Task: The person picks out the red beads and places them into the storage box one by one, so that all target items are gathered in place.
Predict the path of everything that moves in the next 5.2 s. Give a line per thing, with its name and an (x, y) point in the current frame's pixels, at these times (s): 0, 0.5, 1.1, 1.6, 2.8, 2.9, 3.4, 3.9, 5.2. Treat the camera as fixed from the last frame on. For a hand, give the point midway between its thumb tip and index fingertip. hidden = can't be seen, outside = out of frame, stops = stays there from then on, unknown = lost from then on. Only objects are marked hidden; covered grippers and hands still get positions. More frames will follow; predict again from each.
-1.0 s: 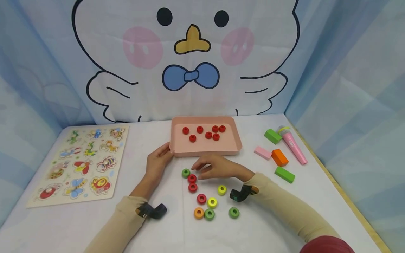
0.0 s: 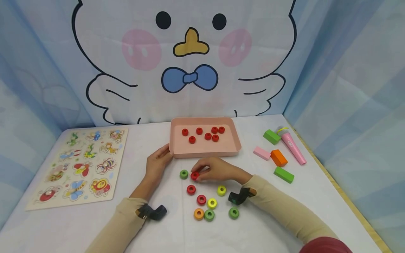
red bead: (195, 176) (200, 156) (199, 141) stops
red bead: (191, 190) (191, 190) (191, 190) (191, 190) (191, 190) (191, 190) (191, 190) (191, 190) (210, 149)
right hand: (196, 175) (201, 156) (200, 141) (202, 139) (203, 152) (202, 157) (196, 184) (192, 189) (210, 148)

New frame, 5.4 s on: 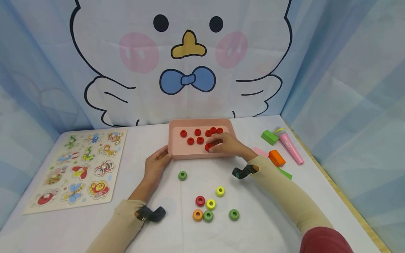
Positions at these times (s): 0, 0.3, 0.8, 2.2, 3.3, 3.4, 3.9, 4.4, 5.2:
red bead: (200, 201) (200, 201) (200, 201) (200, 201) (200, 201) (200, 201) (198, 187) (188, 155) (180, 142)
right hand: (209, 146) (209, 144) (211, 142) (206, 163) (199, 200) (199, 201) (198, 187) (189, 154) (180, 141)

